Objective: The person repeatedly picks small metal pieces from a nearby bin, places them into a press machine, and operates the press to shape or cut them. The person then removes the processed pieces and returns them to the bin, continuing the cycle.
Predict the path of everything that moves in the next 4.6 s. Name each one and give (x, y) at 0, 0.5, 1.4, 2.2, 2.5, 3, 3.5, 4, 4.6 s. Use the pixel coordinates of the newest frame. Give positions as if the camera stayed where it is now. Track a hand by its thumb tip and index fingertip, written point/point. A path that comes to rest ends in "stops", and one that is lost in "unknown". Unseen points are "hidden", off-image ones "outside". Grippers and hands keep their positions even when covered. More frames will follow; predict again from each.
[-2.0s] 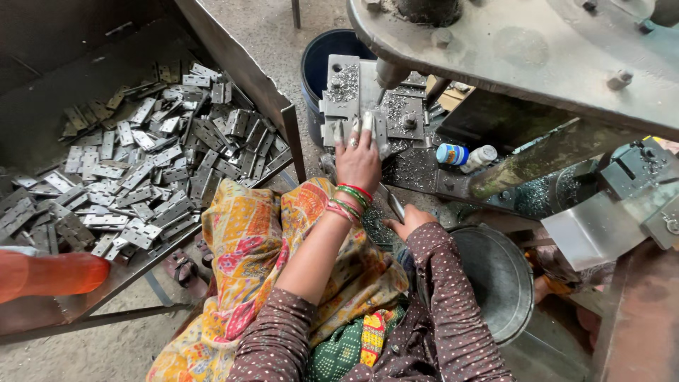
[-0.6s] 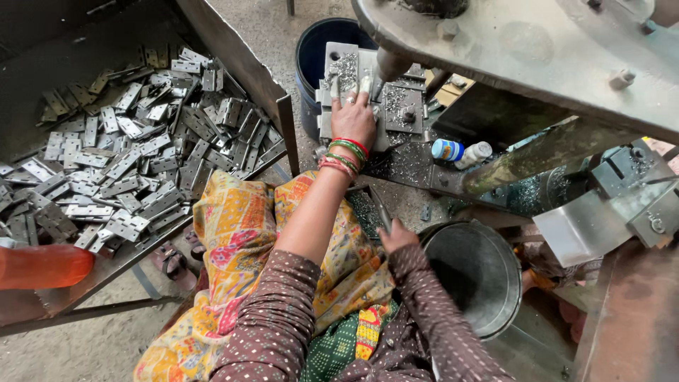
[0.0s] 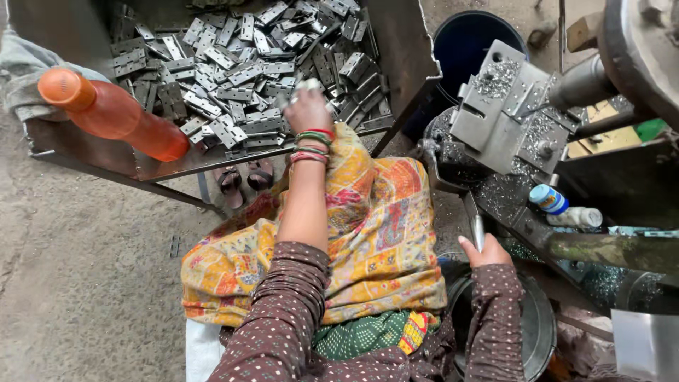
metal press lever handle: (475, 225) (479, 222) (467, 213) (463, 212) (449, 218) (448, 219) (464, 211) stops
steel hinge: hidden (298, 101) (492, 129) (519, 72) (513, 79) (516, 76) (507, 153) (492, 98) (507, 94)
left hand: (328, 99)/(317, 83) (296, 105)/(297, 96) (472, 170)/(475, 156) (493, 121)/(489, 122) (490, 123)/(485, 123) (497, 109)/(490, 114) (489, 164)/(498, 153) (483, 123)/(491, 90) (496, 122)/(492, 114)
right hand: (461, 239)/(479, 249) (465, 234)/(483, 244) (448, 225)/(472, 230) (448, 226)/(467, 232) (437, 230)/(452, 232) (435, 229)/(449, 232) (450, 220)/(467, 227) stops

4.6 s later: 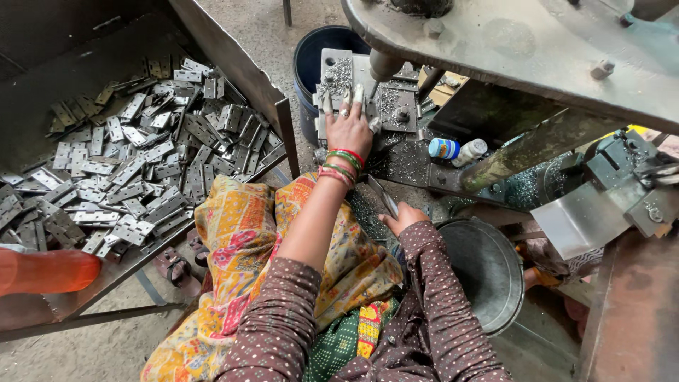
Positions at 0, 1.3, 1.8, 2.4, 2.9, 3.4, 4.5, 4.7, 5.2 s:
metal press lever handle: (387, 202) (383, 214) (403, 197) (404, 200) (389, 202) (390, 196) (384, 210) (389, 201) (387, 197)
steel hinge: (361, 95) (362, 71) hidden hidden hidden hidden hidden hidden hidden
steel hinge: hidden hidden hidden (197, 151) (347, 110) (361, 105) (361, 74) (361, 63) (362, 105)
left hand: (364, 120)/(361, 115) (363, 115)/(363, 117) (217, 161)/(189, 150) (202, 161)/(185, 142) (363, 130)/(341, 112) (366, 138)/(364, 132) (360, 122)/(360, 125) (360, 112)/(360, 117) (361, 139)/(360, 142)
right hand: (379, 217)/(401, 217) (379, 223)/(394, 220) (398, 214)/(418, 216) (398, 218)/(418, 216) (382, 217)/(401, 215) (380, 212)/(405, 209) (377, 224)/(394, 222) (383, 221)/(402, 222) (381, 216)/(402, 214)

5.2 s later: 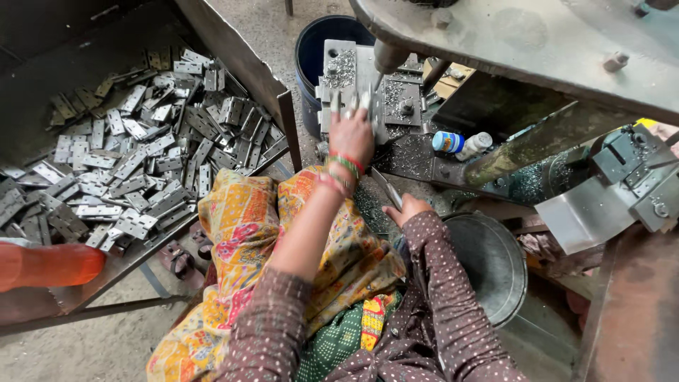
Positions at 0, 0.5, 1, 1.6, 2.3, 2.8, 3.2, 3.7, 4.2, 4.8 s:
metal press lever handle: (390, 192) (388, 192) (390, 193) (388, 204) (391, 197) (385, 206) (386, 208) (387, 208) (405, 193) (409, 195)
steel hinge: (366, 100) (363, 94) (366, 109) (366, 88) (364, 90) (363, 87) (363, 74) (365, 69) hidden hidden
left hand: (364, 134)/(363, 137) (366, 113)/(366, 101) (370, 137)/(365, 129) (369, 122)/(368, 121) (368, 121)/(365, 121) (369, 119)/(366, 119) (368, 108)/(366, 110) (366, 100)/(364, 102) (238, 137)/(233, 123) (215, 178)/(208, 167)
right hand: (384, 211)/(405, 208) (381, 209)/(402, 207) (381, 210)/(403, 209) (381, 219)/(396, 218) (381, 210)/(402, 210) (378, 219)/(394, 217) (380, 220)/(397, 215) (380, 218)/(396, 216) (398, 209)/(416, 211) (400, 210)/(417, 217)

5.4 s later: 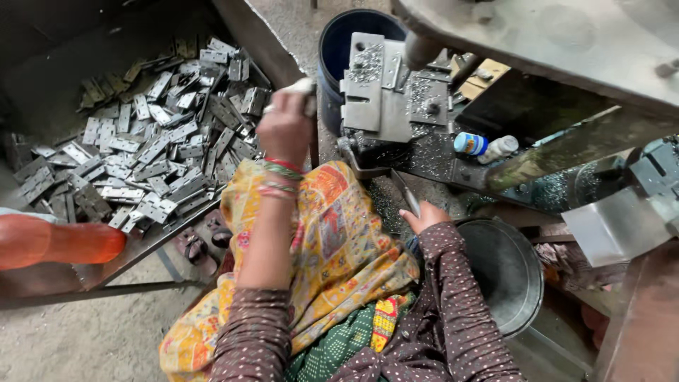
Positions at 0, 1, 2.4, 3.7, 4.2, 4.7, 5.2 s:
metal press lever handle: (410, 198) (401, 209) (405, 194) (402, 205) (405, 198) (409, 195) (421, 194)
steel hinge: (309, 101) (389, 71) (392, 108) (390, 93) (389, 79) (390, 69) hidden
left hand: (302, 107)/(300, 97) (387, 121)/(385, 120) (391, 138)/(388, 137) (390, 121)/(389, 116) (390, 107)/(390, 106) (389, 107)/(388, 109) (345, 114)/(340, 105)

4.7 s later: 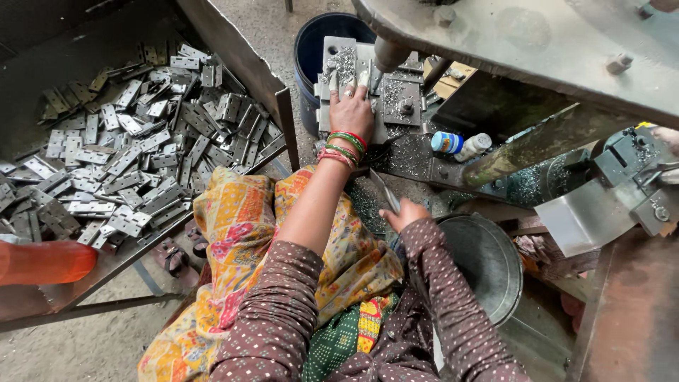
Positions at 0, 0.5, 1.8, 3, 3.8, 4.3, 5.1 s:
metal press lever handle: (389, 195) (401, 193) (403, 193) (393, 193) (388, 195) (386, 195) (385, 206)
steel hinge: hidden hidden (167, 179) (284, 133) (384, 177) (363, 120) (367, 61)
left hand: (364, 108)/(364, 110) (319, 116)/(314, 107) (179, 183)/(172, 176) (294, 142)/(285, 116) (382, 177)/(379, 155) (359, 133)/(349, 113) (369, 120)/(367, 116)
right hand: (382, 214)/(400, 214) (390, 208)/(409, 210) (396, 210)/(414, 218) (386, 203)/(396, 179) (388, 197)/(382, 190) (380, 210)/(396, 201) (380, 220)/(396, 220)

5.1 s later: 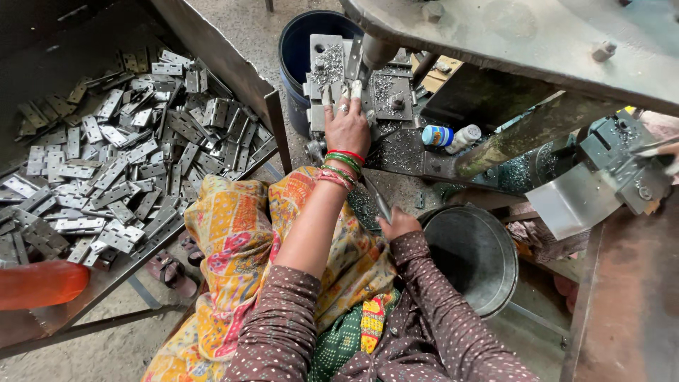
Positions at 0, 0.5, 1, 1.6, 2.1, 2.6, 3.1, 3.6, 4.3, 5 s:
metal press lever handle: (381, 204) (380, 205) (383, 192) (380, 198) (383, 187) (380, 187) (382, 188) (377, 205) (383, 191) (388, 185)
steel hinge: (354, 62) (352, 61) (352, 56) (352, 52) (357, 107) (350, 88) (353, 104) (351, 83) (351, 79) (359, 61)
left hand: (360, 120)/(357, 117) (357, 115)/(357, 113) (358, 102)/(355, 102) (356, 102)/(356, 103) (359, 143)/(356, 131) (356, 115)/(357, 102) (358, 134)/(355, 126) (356, 118)/(354, 115) (355, 110)/(354, 111) (367, 85)/(360, 79)
right hand: (376, 218)/(393, 217) (375, 215)/(390, 217) (378, 210)/(395, 211) (378, 215)/(394, 217) (375, 204)/(397, 201) (373, 205)/(394, 204) (374, 205)/(396, 202) (371, 218)/(387, 215) (378, 210)/(397, 211) (382, 206)/(403, 204)

